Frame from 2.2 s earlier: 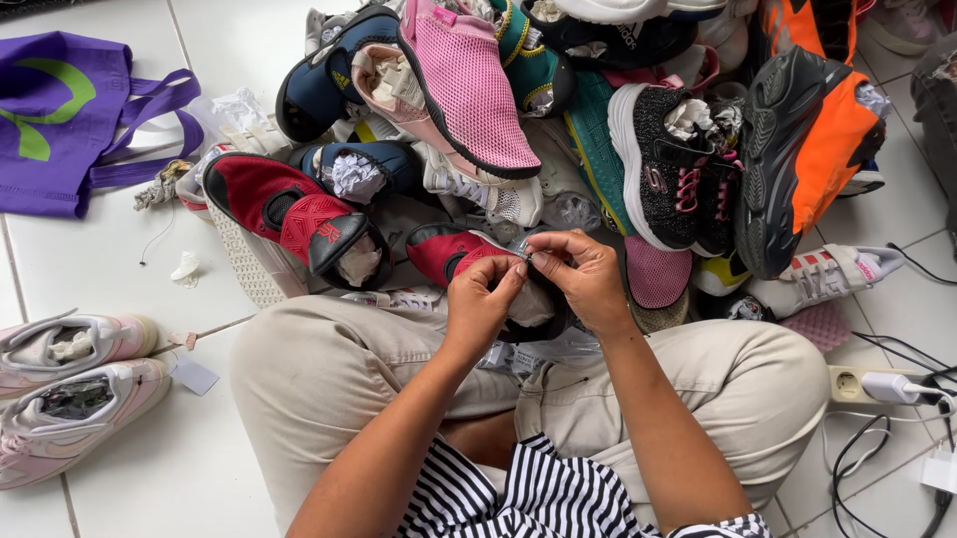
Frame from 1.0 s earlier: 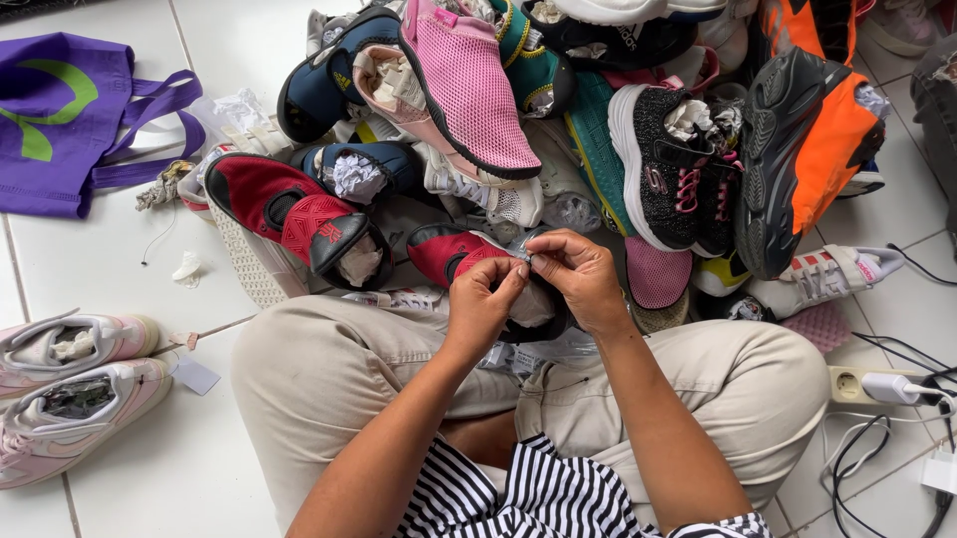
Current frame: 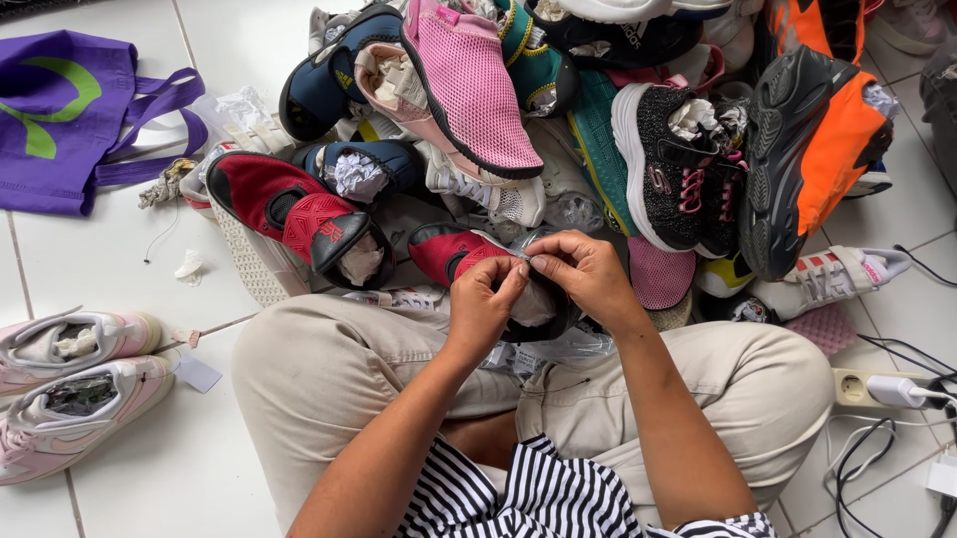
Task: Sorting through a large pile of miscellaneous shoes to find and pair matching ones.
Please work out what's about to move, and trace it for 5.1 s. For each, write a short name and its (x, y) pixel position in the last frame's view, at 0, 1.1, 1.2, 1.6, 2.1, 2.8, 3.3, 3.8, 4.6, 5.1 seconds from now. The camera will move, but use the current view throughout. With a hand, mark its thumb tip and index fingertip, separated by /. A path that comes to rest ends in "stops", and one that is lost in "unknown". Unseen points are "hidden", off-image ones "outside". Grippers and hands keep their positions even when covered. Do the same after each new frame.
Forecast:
red and black strap sneaker: (477, 272) (477, 270) (477, 271) (476, 271) (477, 270) (480, 268) (503, 266) (495, 314) (208, 362) (219, 378)
red and black strap sneaker: (299, 217) (299, 217) (299, 217) (299, 217) (299, 217) (299, 217) (281, 220) (320, 235) (295, 281) (335, 249)
left hand: (525, 267)/(527, 272) (528, 264)/(529, 262) (527, 266)/(523, 257) (525, 261)/(527, 263) (528, 264)/(529, 268) (505, 248)/(506, 248) (358, 258)/(307, 207) (306, 242)/(293, 213) (264, 462)/(228, 396) (228, 451)/(185, 420)
right hand: (529, 260)/(527, 252) (538, 249)/(532, 253) (547, 248)/(541, 250) (537, 247)/(533, 248) (538, 248)/(533, 252) (532, 281)/(545, 240) (568, 262)/(570, 250) (593, 291)/(588, 278) (362, 363)/(346, 353) (406, 290)/(418, 256)

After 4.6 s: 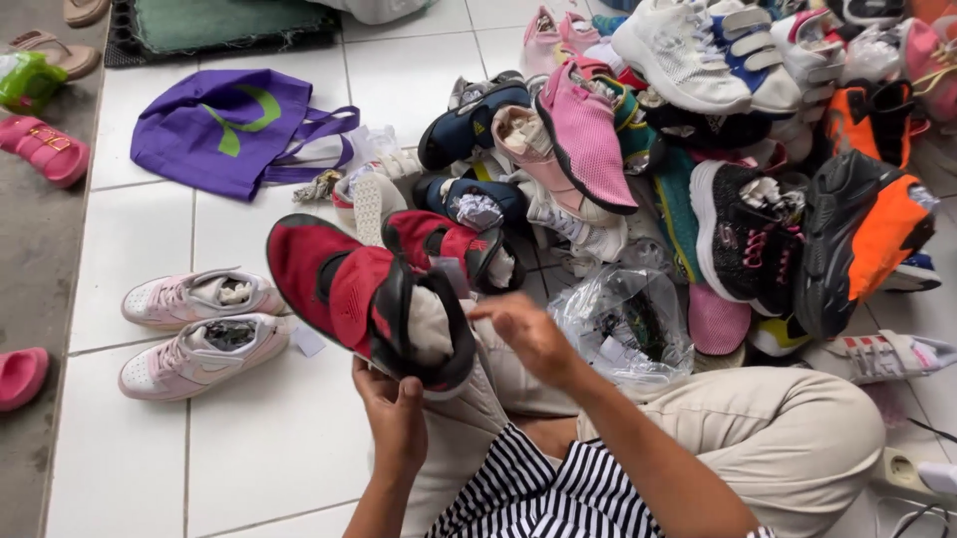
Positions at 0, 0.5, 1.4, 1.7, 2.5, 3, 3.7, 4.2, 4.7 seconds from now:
red and black strap sneaker: (371, 303) (380, 317) (385, 353) (268, 422) (266, 446) (265, 465) hidden hidden hidden
red and black strap sneaker: (453, 251) (448, 249) (464, 246) (436, 196) (194, 436) (237, 411) stops
crumpled white paper ball: (478, 209) (478, 209) (478, 209) (478, 209) (478, 209) (476, 262) (501, 240) (630, 306) (631, 315)
pale green and white sneaker: (375, 206) (375, 206) (375, 206) (375, 206) (375, 206) (375, 206) (384, 208) (450, 185) (650, 255)
left hand: (410, 383)/(367, 340) (383, 369)/(332, 351) (324, 407)/(327, 403) (222, 482)/(209, 491) unknown
right hand: (499, 318)/(470, 319) (496, 295)/(512, 267) (542, 280)/(531, 264) (497, 280)/(511, 259) (284, 415)/(244, 421) (477, 268)/(469, 244) (505, 254)/(513, 240) (628, 310)/(636, 294) (604, 323)/(635, 277)

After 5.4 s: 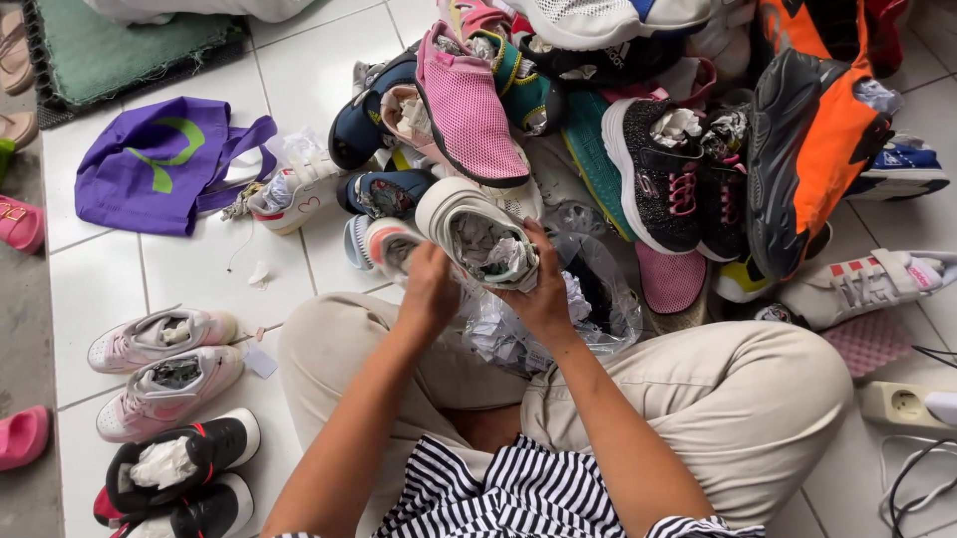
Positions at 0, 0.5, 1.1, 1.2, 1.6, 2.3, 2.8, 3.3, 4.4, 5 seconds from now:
pale green and white sneaker: (478, 235) (463, 223) (454, 227) (452, 226) (455, 218) (465, 227) (437, 213) (475, 228) (342, 155) (362, 215)
white sneaker with orange stripes: (398, 251) (409, 247) (379, 231) (375, 228) (407, 255) (407, 255) (407, 255) (431, 263) (274, 127) (308, 191)
grey scrub brush: (357, 242) (357, 242) (366, 231) (365, 230) (251, 229) (206, 216) stops
pink mesh slip-on shoe: (467, 108) (467, 108) (467, 108) (467, 108) (467, 108) (467, 108) (496, 153) (562, 183) (561, 201) (543, 212)
left hand: (442, 280)/(454, 250) (439, 275)/(435, 237) (382, 243)/(351, 236) (381, 244)/(348, 236) (264, 240)/(237, 237) (411, 186)/(369, 127) (502, 239)/(520, 223) (445, 228)/(416, 220) (292, 159)/(282, 152) (331, 203)/(318, 181)
right hand: (482, 279)/(527, 227) (470, 280)/(511, 238) (405, 272)/(391, 237) (399, 265)/(391, 236) (453, 284)/(470, 251) (484, 291)/(507, 245) (563, 280)/(540, 266) (562, 247)/(583, 222) (562, 283)/(580, 239) (544, 284)/(563, 245)

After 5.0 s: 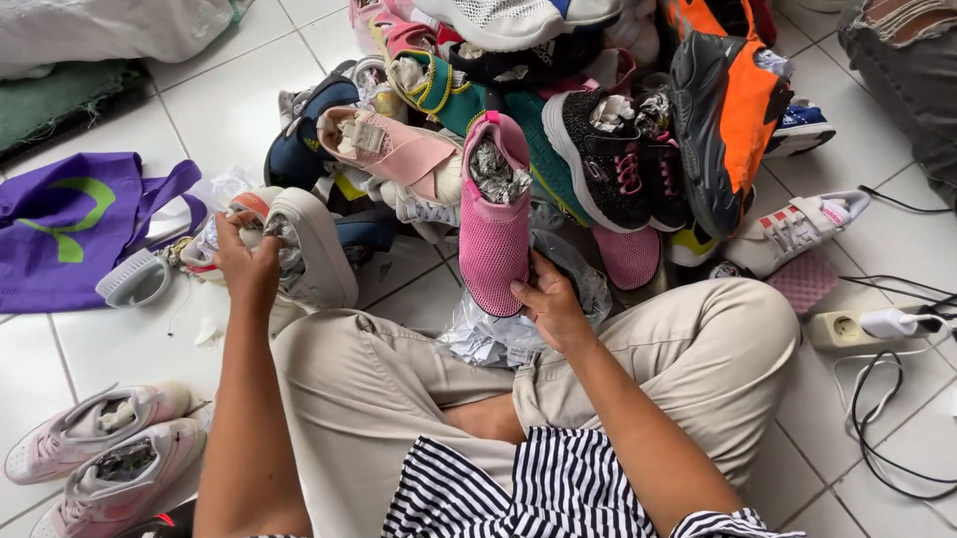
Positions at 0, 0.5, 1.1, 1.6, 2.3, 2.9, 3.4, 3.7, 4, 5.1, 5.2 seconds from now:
pale green and white sneaker: (309, 248) (285, 244) stops
white sneaker with orange stripes: (247, 232) (235, 257) stops
pink mesh slip-on shoe: (495, 214) (409, 277) (394, 271) (397, 264) (353, 205) (437, 102) (447, 98) stops
black sneaker with pink laces: (595, 160) (595, 160) (595, 160) (595, 160) (589, 160) (582, 159) (386, 240) (365, 268) (379, 266) (306, 222) (326, 217)
black sneaker with pink laces: (659, 161) (659, 161) (659, 161) (659, 161) (659, 161) (659, 161) (659, 161) (634, 162) (628, 162) (398, 231) (406, 236)
left hand: (274, 241)/(255, 220) (405, 278)/(367, 260) (391, 262)/(349, 264) (372, 256)/(367, 255) (334, 200)/(303, 199) (459, 143)/(396, 115) (402, 252)/(345, 235) (379, 273)/(320, 266) (393, 266)/(329, 259) (356, 263)/(292, 220) (362, 259)/(293, 220)
right hand: (510, 282)/(520, 242) (501, 302)/(494, 271) (571, 257)/(587, 256) (613, 256)/(650, 246) (583, 224)/(636, 190) (548, 242)/(615, 205) (645, 221)/(645, 228) (675, 215)/(658, 231) (662, 212)/(644, 228) (434, 285)/(425, 286) (428, 286)/(423, 288)

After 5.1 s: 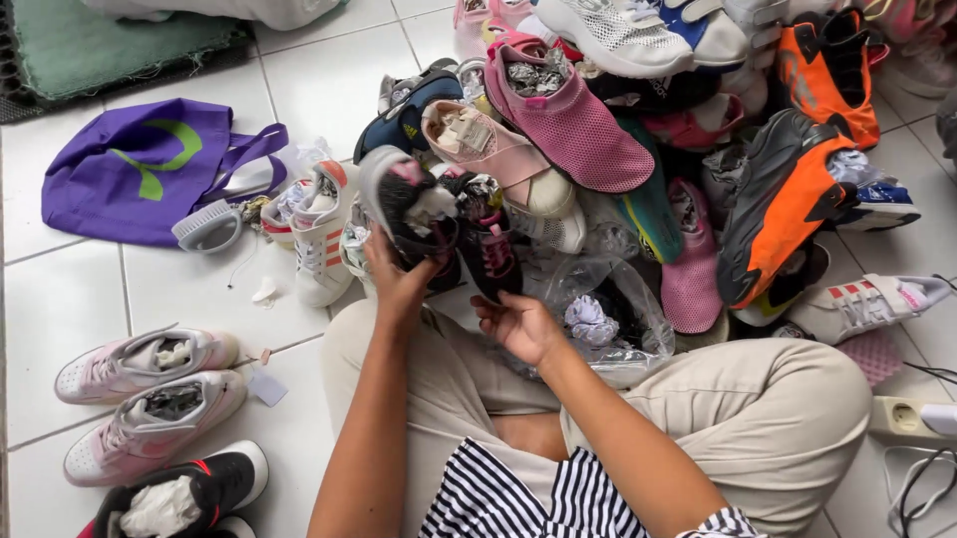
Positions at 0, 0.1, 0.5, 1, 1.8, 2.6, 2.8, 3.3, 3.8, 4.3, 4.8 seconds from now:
crumpled white paper ball: (591, 320) (591, 320) (591, 320) (591, 320) (591, 320) (586, 313) (585, 278) (358, 178) (359, 221) (360, 225) (372, 186)
white sneaker with orange stripes: (321, 232) (321, 232) (321, 232) (321, 232) (321, 232) (321, 232) (321, 232) (330, 200) (335, 202) (339, 214) (331, 215)
black sneaker with pink laces: (411, 212) (429, 212) (407, 215) (412, 231) (431, 235) (432, 242) (431, 245) (440, 255) stops
black sneaker with pink laces: (484, 236) (486, 242) (467, 231) (466, 224) (492, 238) stops
left hand: (442, 260)/(388, 207) (447, 258)/(388, 208) (439, 256)/(375, 219) (441, 248)/(380, 229) (441, 262)/(400, 228) (439, 261)/(403, 235) (437, 260)/(405, 239) (341, 233)/(305, 209) (345, 228)/(304, 208) (353, 226)/(317, 213) (345, 227)/(303, 217)
right hand: (500, 295)/(490, 294) (490, 295)/(484, 295) (465, 295)/(472, 302) (470, 247)/(493, 220) (498, 272)/(512, 255) (590, 327)/(604, 301) (583, 300)/(601, 268) (364, 203)/(362, 153) (382, 222)/(360, 200) (369, 246)/(363, 220) (384, 185)/(374, 174)

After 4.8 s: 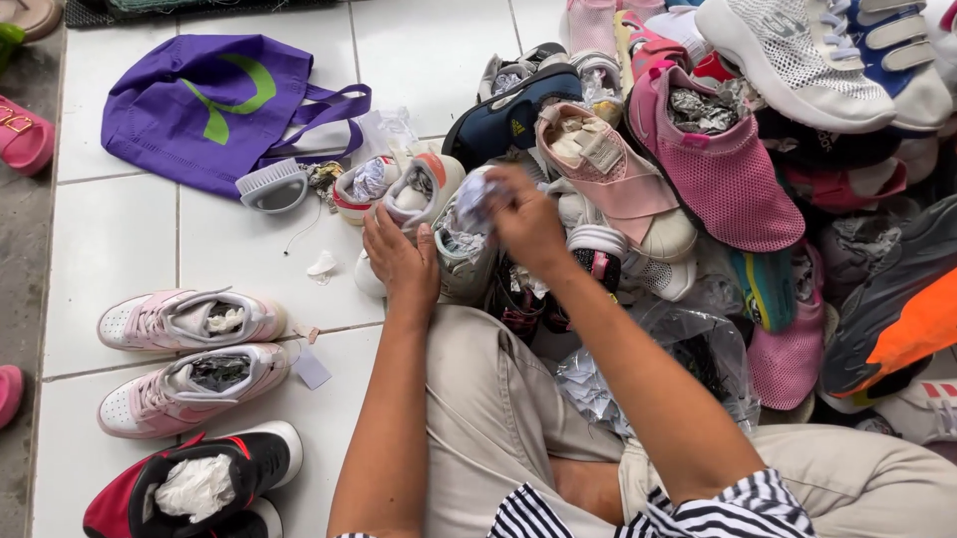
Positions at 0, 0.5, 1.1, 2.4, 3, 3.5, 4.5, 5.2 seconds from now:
crumpled white paper ball: (478, 199) (553, 143) (543, 155) (609, 161) stops
clear plastic bag of tags: (658, 371) (658, 371) (658, 371) (658, 371) (655, 366) (695, 382) (723, 380) (723, 380)
small white paper tag: hidden hidden hidden hidden (660, 389) (660, 389) (635, 390) (668, 403)
left hand: (423, 227)/(379, 206) (524, 172)/(516, 140) (549, 161)/(544, 146) (673, 335)/(691, 322) (630, 402)/(635, 375) (612, 365)/(627, 351) (674, 407)/(680, 381) (657, 379)/(664, 374)
right hand: (488, 198)/(481, 183) (576, 150)/(547, 129) (557, 154)/(546, 148) (756, 333)/(774, 324) (687, 376)/(696, 352) (735, 388)/(728, 377) (645, 361)/(652, 350) (679, 395)/(674, 395)

